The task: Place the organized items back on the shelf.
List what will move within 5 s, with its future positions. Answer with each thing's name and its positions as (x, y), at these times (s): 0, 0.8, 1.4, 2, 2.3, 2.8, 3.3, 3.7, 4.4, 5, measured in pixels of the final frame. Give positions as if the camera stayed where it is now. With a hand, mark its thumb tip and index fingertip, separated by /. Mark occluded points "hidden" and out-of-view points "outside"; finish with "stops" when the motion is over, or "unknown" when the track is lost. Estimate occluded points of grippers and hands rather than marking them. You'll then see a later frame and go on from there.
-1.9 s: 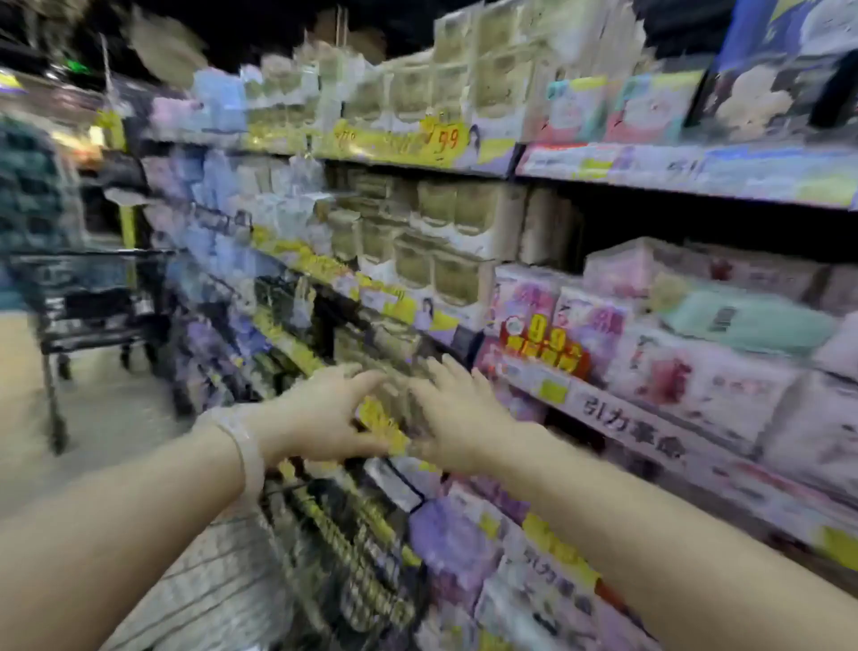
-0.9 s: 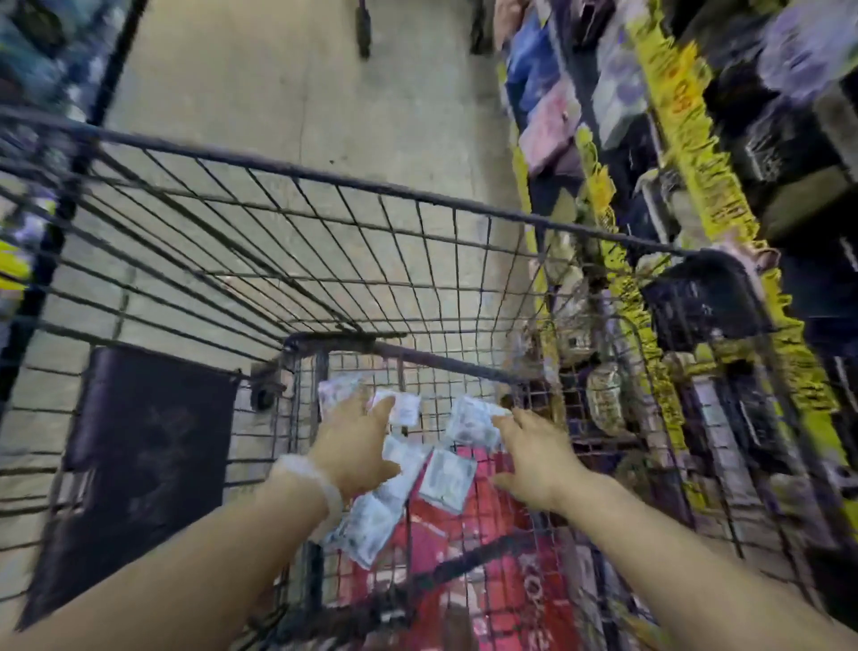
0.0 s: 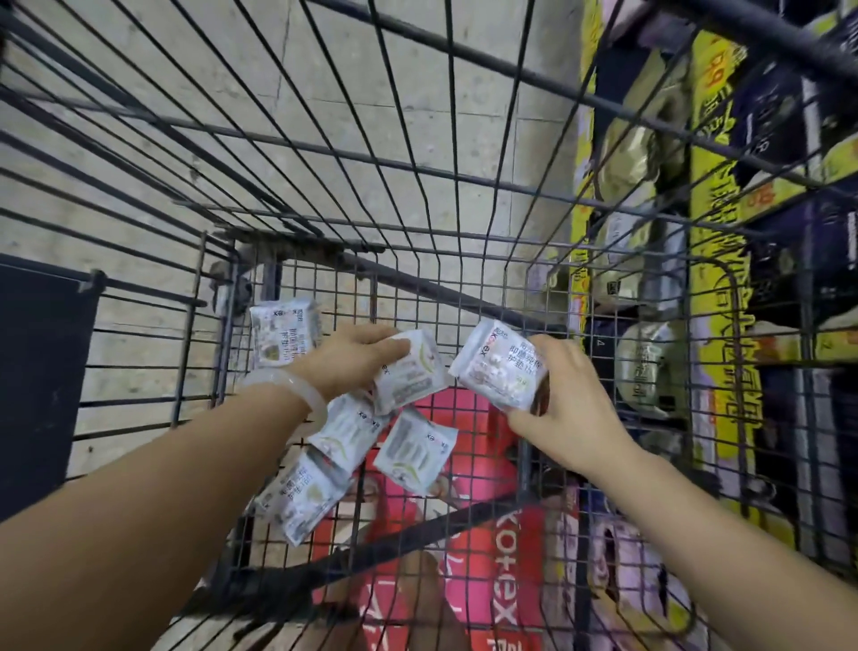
small white Kotex liner pack: (500, 364) (492, 367) (512, 356) (500, 347) (470, 341) (446, 358) (441, 351) (331, 316) (257, 371) (310, 381)
small white Kotex liner pack: (409, 370) (412, 364) (438, 368) (436, 364) (426, 365) hidden hidden hidden hidden hidden
small white Kotex liner pack: (416, 451) (416, 451) (416, 451) (416, 451) (416, 451) (416, 451) (416, 451) (416, 451) (402, 459) (427, 420)
left hand: (413, 342)/(413, 342) (396, 348)/(401, 341) (414, 338)/(417, 352) (397, 329)/(395, 344) (387, 299)/(411, 343) (452, 343)/(453, 356) (465, 357)/(435, 338) (345, 327)/(364, 318) (268, 377)/(289, 355) (316, 367)/(321, 359)
right hand: (509, 407)/(515, 342) (492, 408)/(508, 340) (509, 391)/(524, 332) (505, 392)/(515, 316) (479, 384)/(483, 307) (421, 398)/(496, 290) (418, 403)/(431, 332) (295, 374)/(333, 304) (421, 490)/(398, 396) (400, 463)/(448, 341)

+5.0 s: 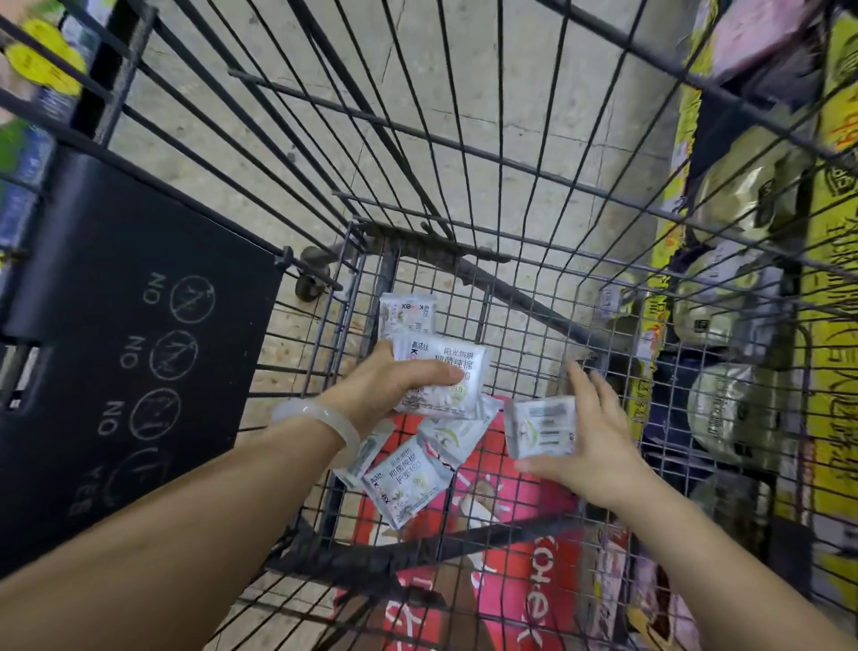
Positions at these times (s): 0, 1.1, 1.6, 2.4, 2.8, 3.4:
small white Kotex liner pack: (441, 375) (422, 384) (438, 398) (421, 398) (417, 402) (402, 375)
small white Kotex liner pack: (542, 428) (489, 386) (520, 389) (496, 397) (493, 393) (454, 420)
left hand: (471, 364)/(437, 355) (467, 345)/(462, 360) (467, 378)/(439, 362) (455, 376)/(450, 368) (448, 384)/(440, 377) (440, 365)/(449, 373)
right hand: (514, 465)/(565, 356) (501, 434)/(500, 334) (490, 432)/(511, 358) (474, 457)/(508, 338) (471, 424)/(512, 352) (449, 413)/(437, 367)

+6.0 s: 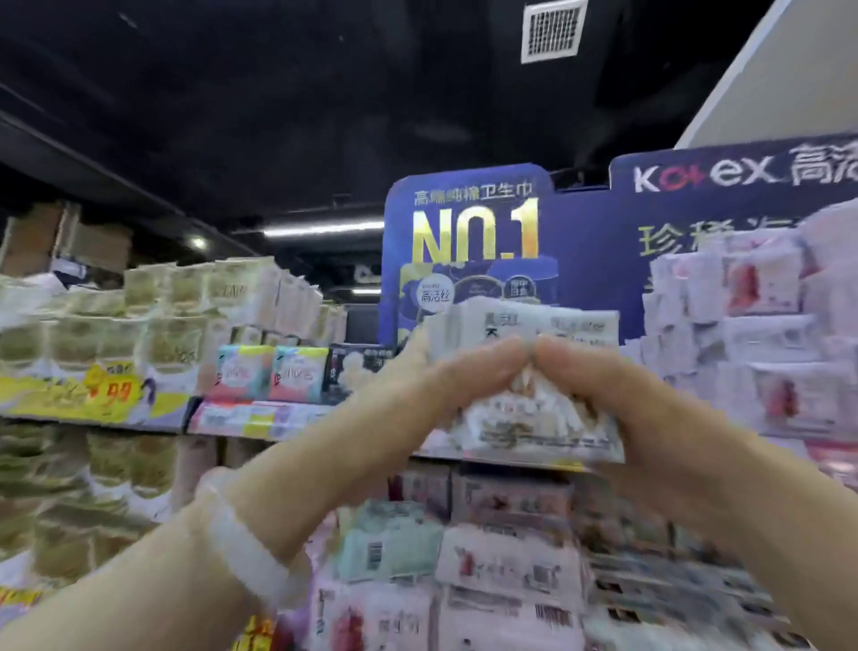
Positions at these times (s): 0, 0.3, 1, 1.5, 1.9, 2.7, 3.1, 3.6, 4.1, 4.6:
small white Kotex liner pack: hidden (592, 321) (546, 382) (547, 381) (535, 380) (515, 385) (518, 385) (504, 402) hidden hidden

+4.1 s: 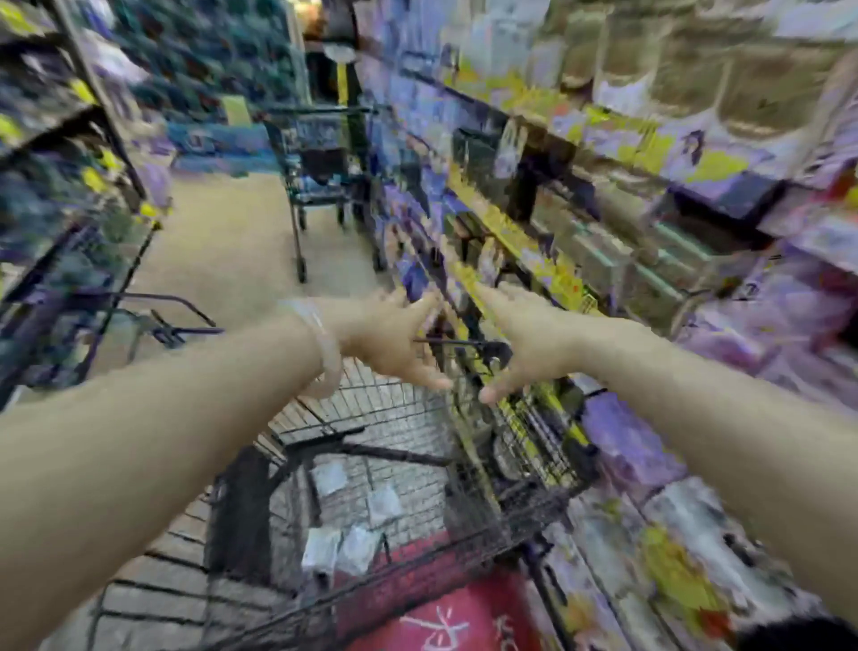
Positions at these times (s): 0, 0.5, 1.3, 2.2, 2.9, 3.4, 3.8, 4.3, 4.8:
small white Kotex liner pack: (330, 477) (330, 477) (330, 477) (373, 473) (385, 492) (386, 488) (377, 482) (382, 481) (374, 481)
small white Kotex liner pack: (383, 503) (383, 503) (383, 503) (395, 463) (411, 467) (409, 464) (392, 465) (397, 451) (388, 481)
left hand: (451, 377)/(436, 279) (363, 475)/(335, 413) (340, 506)/(334, 455) (370, 463)/(383, 472) (359, 496)/(360, 499) (357, 474)/(374, 499) (365, 455)/(375, 491) (365, 458)/(369, 489) (375, 476)/(375, 490)
right hand: (475, 393)/(476, 272) (375, 472)/(372, 404) (389, 525)/(372, 484) (395, 483)/(398, 458) (405, 481)/(418, 463) (399, 478)/(418, 461) (387, 491)/(400, 457) (395, 464)/(403, 450) (388, 485)/(382, 467)

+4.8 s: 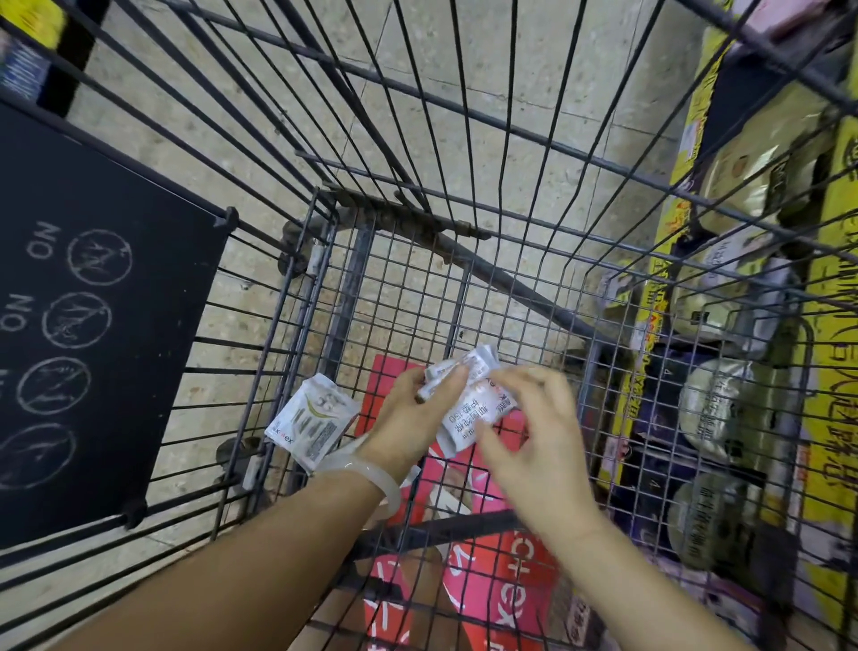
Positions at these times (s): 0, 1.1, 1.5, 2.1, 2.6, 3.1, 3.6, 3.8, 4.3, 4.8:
small white Kotex liner pack: (476, 409) (495, 393) (469, 383) (496, 376) hidden hidden hidden hidden hidden hidden
left hand: (459, 367)/(449, 375) (437, 345)/(456, 379) (470, 344)/(482, 373) (528, 366)/(506, 392) unknown
right hand: (472, 418)/(481, 368) (486, 391)/(510, 371) (455, 383)/(480, 326) (515, 368)/(486, 381) unknown

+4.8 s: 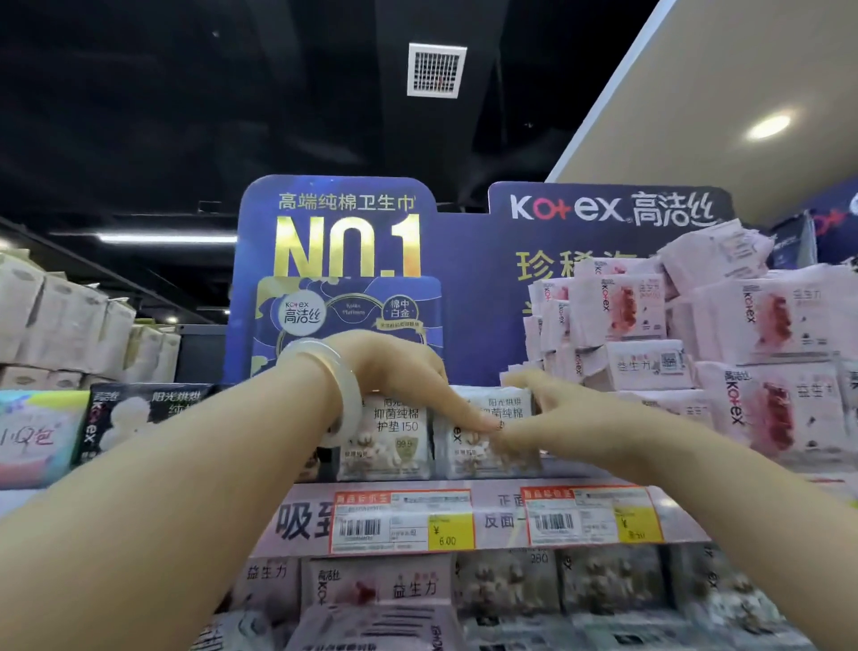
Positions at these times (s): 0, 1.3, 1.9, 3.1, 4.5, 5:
small white Kotex liner pack: (488, 432) (443, 519) hidden hidden hidden hidden
left hand: (498, 425)/(449, 424) outside unknown
right hand: (488, 445)/(484, 407) outside unknown

